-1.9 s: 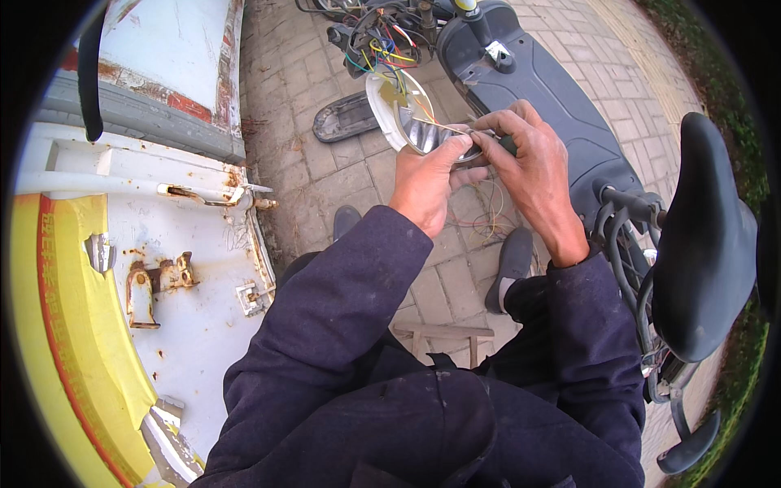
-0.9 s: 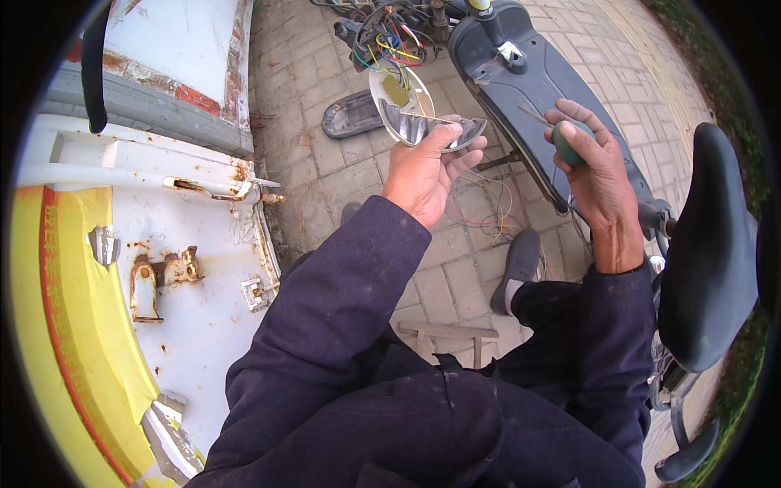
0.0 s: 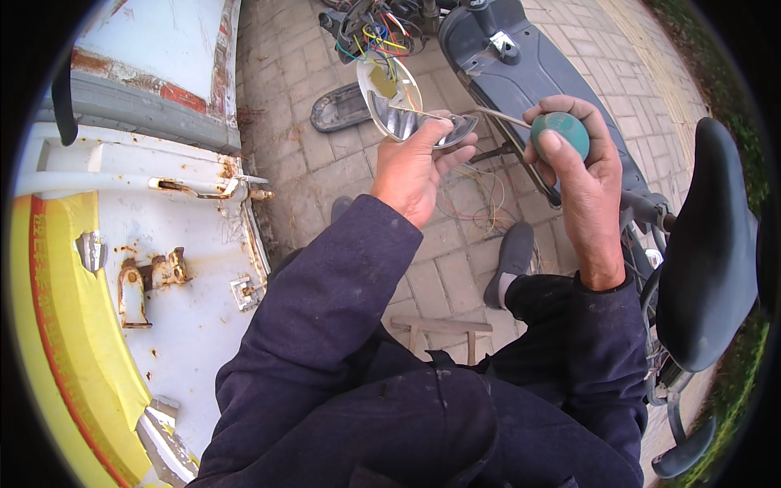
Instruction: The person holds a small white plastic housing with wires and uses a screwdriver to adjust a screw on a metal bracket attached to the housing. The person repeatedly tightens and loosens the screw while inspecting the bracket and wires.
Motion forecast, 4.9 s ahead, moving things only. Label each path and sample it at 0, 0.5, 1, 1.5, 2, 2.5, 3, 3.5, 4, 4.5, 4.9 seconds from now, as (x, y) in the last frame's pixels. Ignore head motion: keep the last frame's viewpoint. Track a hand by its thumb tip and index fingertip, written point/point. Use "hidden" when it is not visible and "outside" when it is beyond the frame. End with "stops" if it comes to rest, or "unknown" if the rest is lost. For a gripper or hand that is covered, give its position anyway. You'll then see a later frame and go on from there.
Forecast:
green-handled screwdriver: (552, 134) (536, 145) (531, 144) (529, 142) (523, 143) (515, 144) (512, 167) (509, 187) (509, 229) (507, 227) (493, 232)
chrome reflector bracket with LED strip: (417, 124) (419, 127) (420, 128) (419, 129) (421, 127) (408, 120) (394, 116) (399, 140) (411, 172) (408, 180) (405, 180)
white plastic housing with wires: (387, 85) (387, 88) (390, 86) (389, 87) (387, 86) (388, 84) (386, 98) (383, 111) (395, 116) (392, 122) (388, 118)
left hand: (446, 122)/(447, 117) (449, 124)/(448, 117) (449, 124)/(450, 118) (450, 122)/(451, 118) (450, 126)/(446, 117) (438, 118)/(436, 109) (431, 115)/(433, 106) (430, 145)/(428, 129) (443, 178)/(434, 155) (440, 183)/(436, 164) (436, 180)/(428, 159)
right hand: (543, 128)/(543, 107) (515, 147)/(520, 119) (512, 147)/(518, 119) (511, 143)/(515, 117) (501, 152)/(518, 110) (497, 154)/(523, 109) (507, 160)/(535, 137) (494, 205)/(527, 169) (500, 242)/(522, 212) (494, 235)/(521, 206) (481, 245)/(505, 211)

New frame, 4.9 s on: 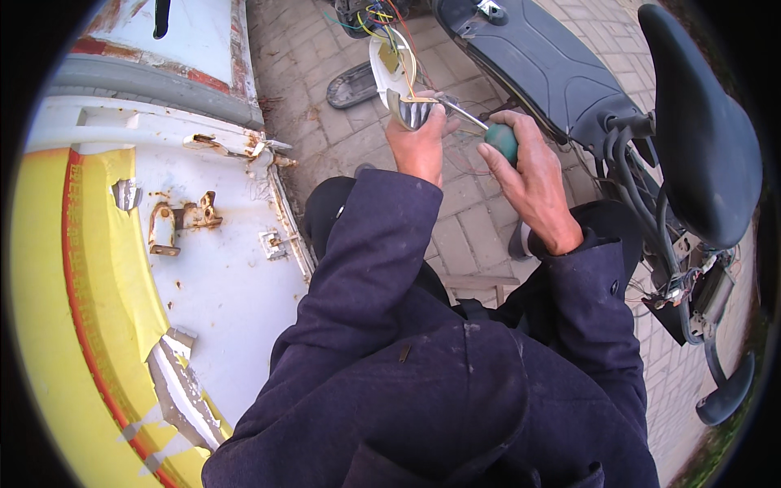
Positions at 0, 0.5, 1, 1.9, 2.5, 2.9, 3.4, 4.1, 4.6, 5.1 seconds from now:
green-handled screwdriver: (494, 138) (502, 142) (506, 137) (510, 131) (504, 138) (506, 137) (508, 132) (510, 136) stops
chrome reflector bracket with LED strip: (414, 112) (417, 116) (421, 116) (421, 117) (420, 117) (420, 117) (421, 117) (425, 120) stops
right hand: (485, 148)/(502, 120) (488, 152)/(509, 132) (494, 142)/(507, 121) (513, 127)/(519, 118) (508, 130)/(508, 137) (502, 138)/(507, 128) (508, 131)/(510, 125) (524, 125)/(513, 133) (517, 127)/(513, 135) (528, 121)/(515, 133)

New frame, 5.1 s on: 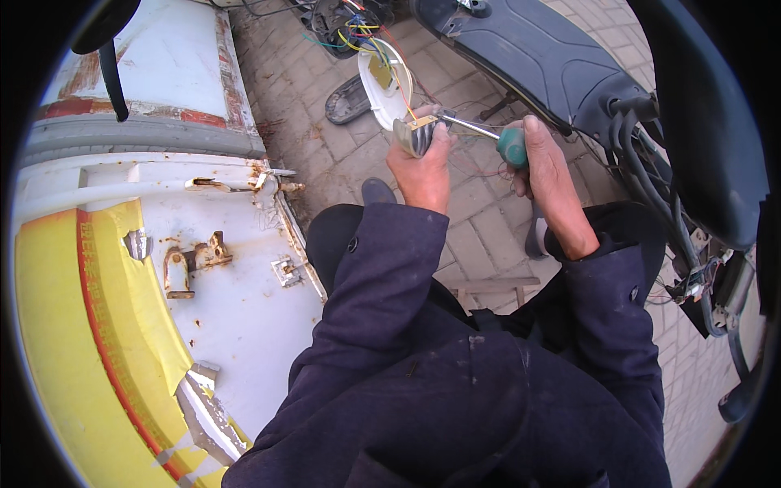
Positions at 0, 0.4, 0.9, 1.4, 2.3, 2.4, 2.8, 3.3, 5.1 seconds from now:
right hand: (520, 124)/(510, 137) (513, 127)/(510, 133) (510, 132)/(510, 141) (515, 126)/(516, 139) (511, 130)/(515, 126) (508, 132)/(513, 126) (510, 131)/(516, 131) (516, 124)/(514, 134) (494, 142)/(515, 126)

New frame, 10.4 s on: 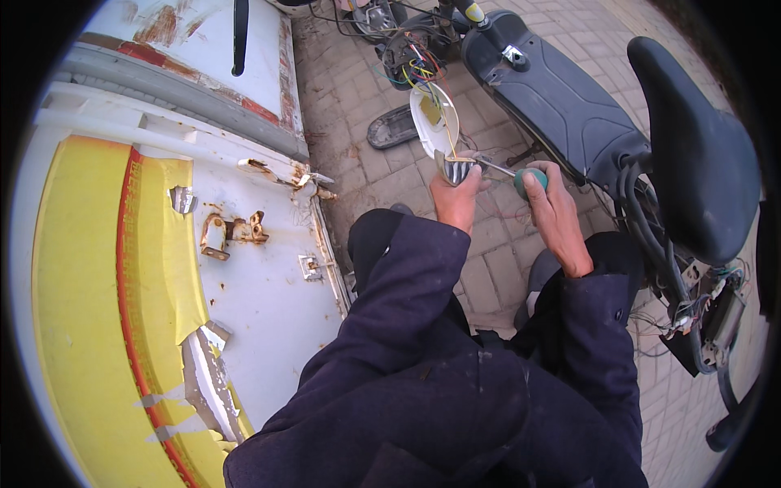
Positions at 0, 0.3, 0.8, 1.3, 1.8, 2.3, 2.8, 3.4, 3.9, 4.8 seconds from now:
green-handled screwdriver: (524, 179) (523, 181) (529, 179) (526, 186) (528, 184) (530, 184) (552, 186) (523, 193) (533, 181) hidden
chrome reflector bracket with LED strip: (456, 170) (454, 169) (457, 166) (458, 167) (459, 166) (459, 165) (458, 158) (478, 160) (499, 155) (416, 115)
white plastic housing with wires: (433, 116) (430, 117) (435, 116) (435, 117) (432, 117) (434, 116) (432, 113) (449, 113) (459, 109) hidden
left hand: (478, 168)/(473, 154) (476, 167)/(470, 153) (478, 165)/(469, 149) (481, 166)/(474, 153) (482, 167)/(476, 153) (482, 166)/(477, 152) (478, 157)/(473, 144) (501, 166)/(497, 146) (480, 158)/(478, 148) (415, 93)/(427, 86)
right hand: (525, 176)/(532, 172) (514, 183)/(529, 165) (522, 175)/(533, 172) (513, 189)/(530, 167) (516, 186)/(531, 166) (517, 186)/(530, 170) (541, 180)/(541, 180) (510, 171)/(511, 178) (528, 157)/(528, 170) (505, 268)/(508, 266)

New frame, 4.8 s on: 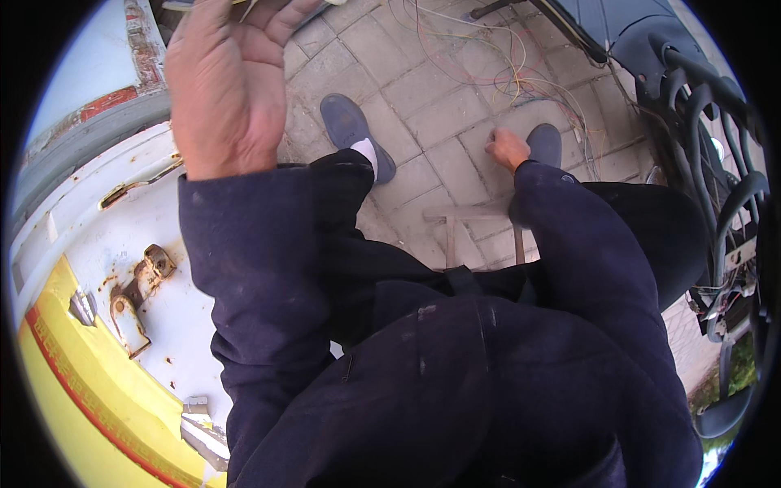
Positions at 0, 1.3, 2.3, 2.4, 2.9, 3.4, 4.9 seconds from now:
green-handled screwdriver: hidden hidden (471, 75) (518, 70) hidden outside outside
chrome reflector bracket with LED strip: (250, 6) hidden outside outside outside outside outside
left hand: outside (210, 12)/outside outside outside outside outside outside
right hand: (488, 146)/(492, 143) (444, 153)/(442, 149) (446, 72)/(449, 67) (472, 61)/(470, 50) unknown

